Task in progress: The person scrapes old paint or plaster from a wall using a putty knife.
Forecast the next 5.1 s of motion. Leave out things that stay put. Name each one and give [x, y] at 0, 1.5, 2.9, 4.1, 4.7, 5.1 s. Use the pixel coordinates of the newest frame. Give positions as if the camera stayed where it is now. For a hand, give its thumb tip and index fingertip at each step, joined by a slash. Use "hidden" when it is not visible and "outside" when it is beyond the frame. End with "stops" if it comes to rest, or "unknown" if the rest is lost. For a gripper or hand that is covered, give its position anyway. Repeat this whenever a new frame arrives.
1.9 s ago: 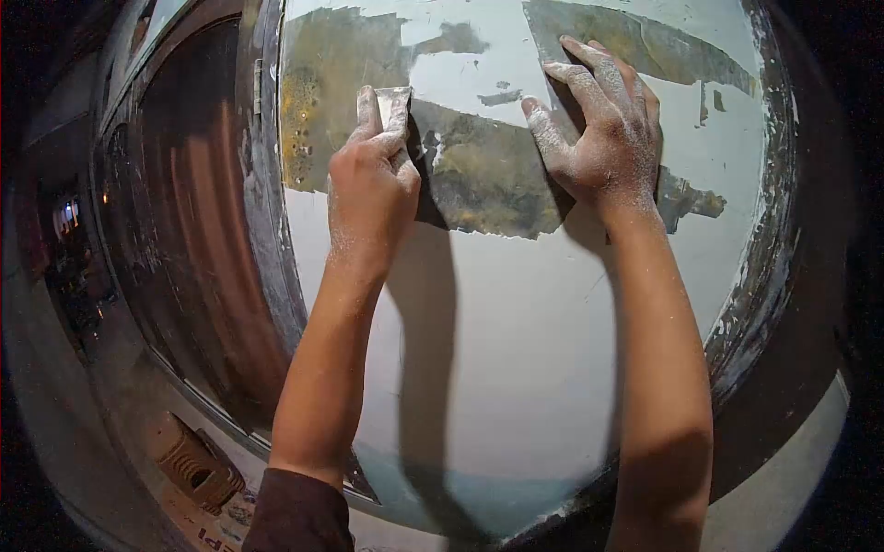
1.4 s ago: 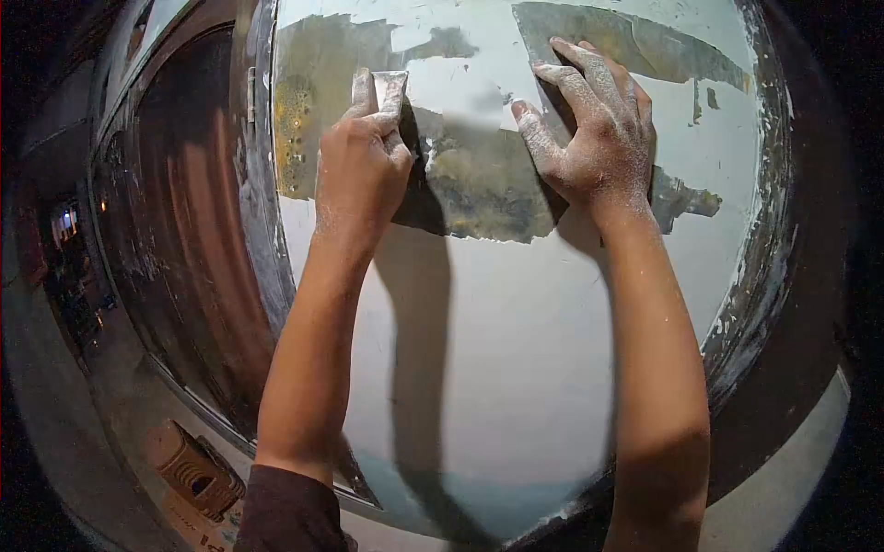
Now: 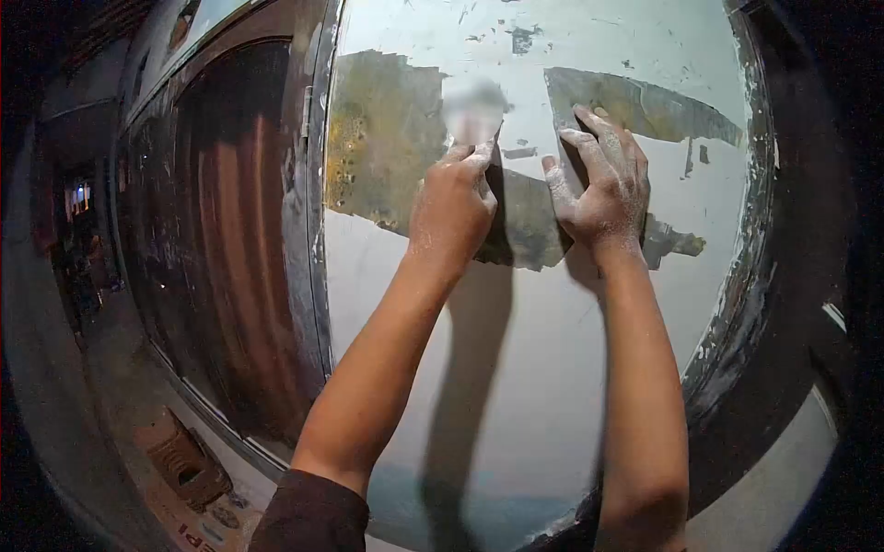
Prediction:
putty knife with yellow handle: [477, 141] [478, 200] [490, 171] [473, 185] [479, 186] [503, 167]
left hand: [471, 185]/[489, 135] [449, 155]/[448, 126] [414, 145]/[414, 101] [414, 149]/[412, 106] unknown
right hand: [554, 161]/[568, 133] [479, 235]/[501, 197] [476, 209]/[494, 176] [456, 216]/[477, 189] [460, 221]/[482, 189] [492, 210]/[507, 173]

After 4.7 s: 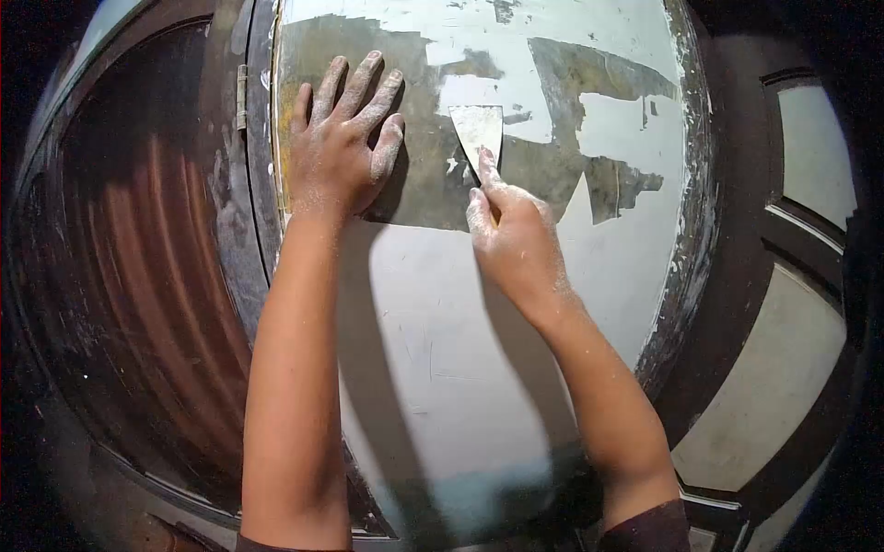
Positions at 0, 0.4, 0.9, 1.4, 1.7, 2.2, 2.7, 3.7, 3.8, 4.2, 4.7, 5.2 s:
putty knife with yellow handle: [483, 155] [507, 132] [522, 151] [533, 132] [541, 133] [528, 129] [524, 140] [492, 138] [490, 142] [481, 158] [479, 155] [496, 135]
right hand: [473, 194]/[481, 158] [504, 177]/[506, 139] [525, 187]/[524, 149] [545, 170]/[537, 137] [553, 169]/[546, 132] [543, 169]/[535, 130] [531, 179]/[527, 138] [489, 178]/[488, 146] [485, 186]/[486, 155] [478, 192]/[482, 162] [469, 195]/[478, 158] [488, 178]/[494, 141]

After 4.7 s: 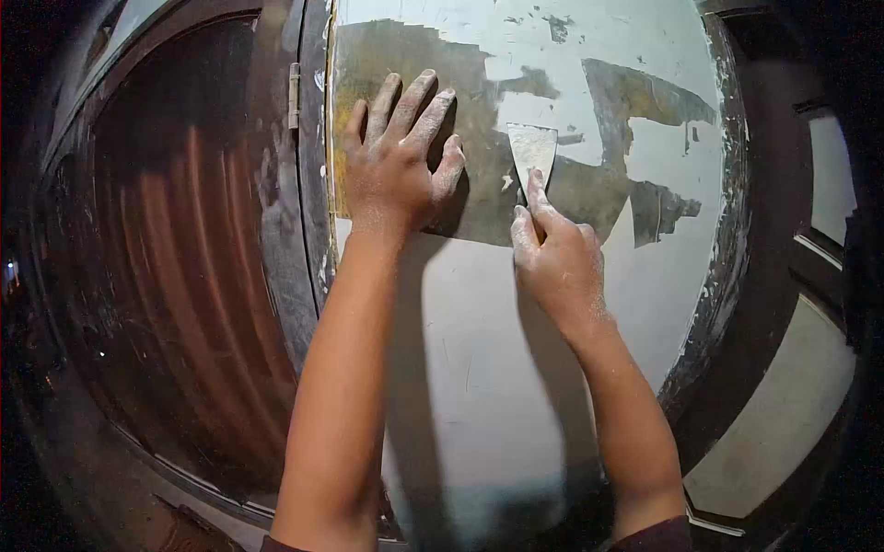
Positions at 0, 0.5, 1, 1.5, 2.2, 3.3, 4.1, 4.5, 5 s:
putty knife with yellow handle: [533, 174] [550, 155] [578, 153] [622, 193] [671, 164] [663, 167] [657, 205] [650, 199] [652, 152]
left hand: [448, 139]/[446, 91] [457, 142]/[449, 89] [458, 143]/[452, 87] [454, 153]/[448, 101] [608, 185]/[605, 130] [599, 184]/[601, 134] [605, 199]/[604, 140] stops
right hand: [522, 213]/[531, 176] [541, 197]/[546, 160] [572, 190]/[573, 158] [625, 234]/[624, 188] [675, 197]/[667, 199] [661, 202]/[658, 167] [654, 242]/[655, 195] [648, 243]/[649, 199] [651, 196]/[651, 155]

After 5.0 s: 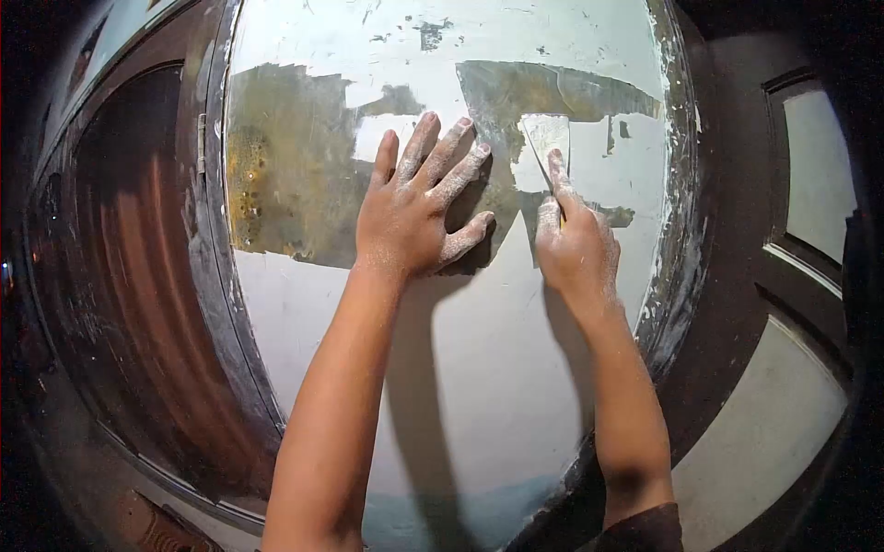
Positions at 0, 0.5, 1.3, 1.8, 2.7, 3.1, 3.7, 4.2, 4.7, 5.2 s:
putty knife with yellow handle: [554, 156] [550, 208] [553, 207] [575, 159] [548, 215] [548, 214] [583, 187] [582, 190] [592, 179] [580, 206]
right hand: [550, 209]/[557, 160] [543, 258]/[552, 211] [538, 255]/[557, 200] [550, 203]/[573, 165] [529, 263]/[554, 207] [531, 267]/[556, 210] [563, 229]/[580, 192] [573, 228]/[580, 195] [585, 215]/[589, 183] [576, 256]/[584, 200]

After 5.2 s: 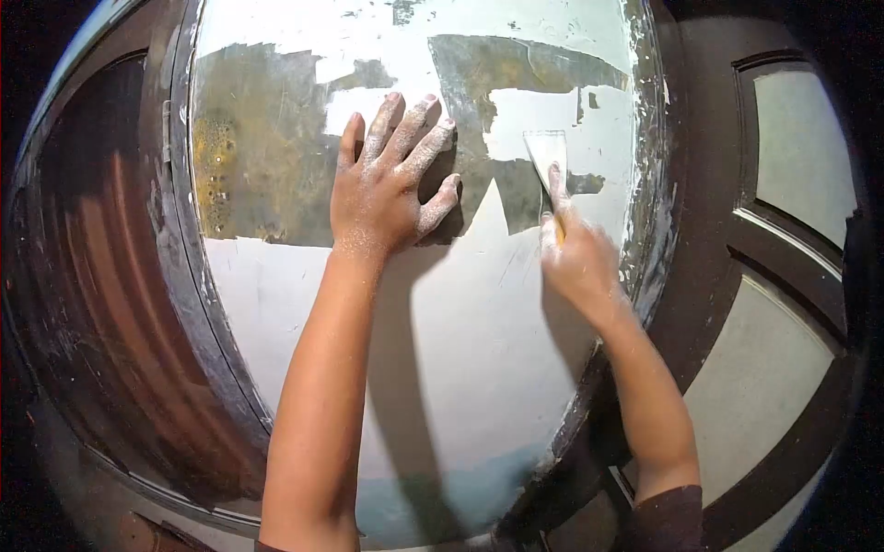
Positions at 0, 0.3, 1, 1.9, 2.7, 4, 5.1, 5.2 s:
putty knife with yellow handle: [552, 174] [554, 187] [595, 176] [559, 182] [558, 174] [556, 138] stops
right hand: [550, 222]/[556, 167] [550, 226]/[558, 177] [604, 185]/[585, 170] [553, 217]/[556, 205] [552, 220]/[559, 194] [549, 189]/[558, 154] [556, 180]/[564, 140] [554, 184]/[561, 149]

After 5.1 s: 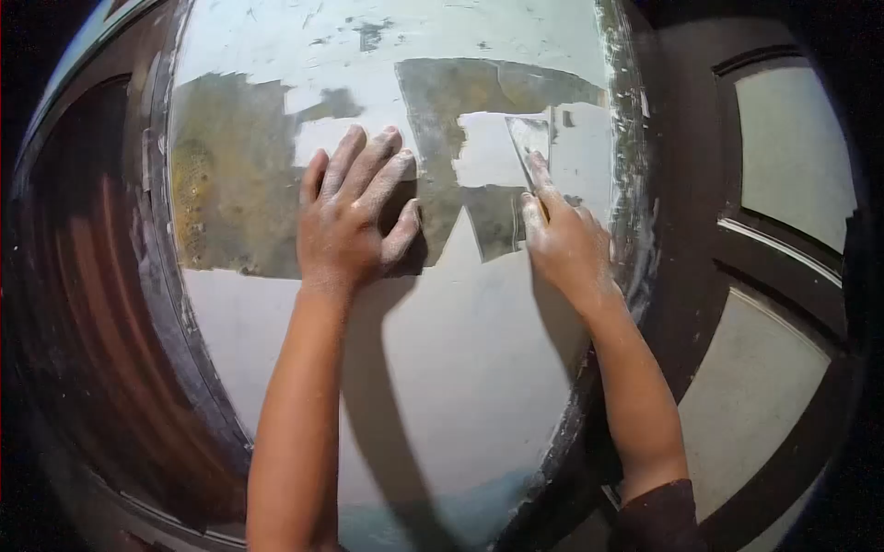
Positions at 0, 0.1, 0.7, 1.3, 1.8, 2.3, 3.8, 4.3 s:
putty knife with yellow handle: [533, 160] [534, 164] [516, 207] [530, 160] [515, 176] [502, 199] [515, 175] [527, 154]
right hand: [529, 204]/[538, 161] [528, 208]/[535, 171] [504, 257]/[518, 206] [521, 204]/[533, 173] [500, 227]/[515, 183] [484, 245]/[503, 200] [491, 221]/[521, 172] [509, 195]/[525, 150]

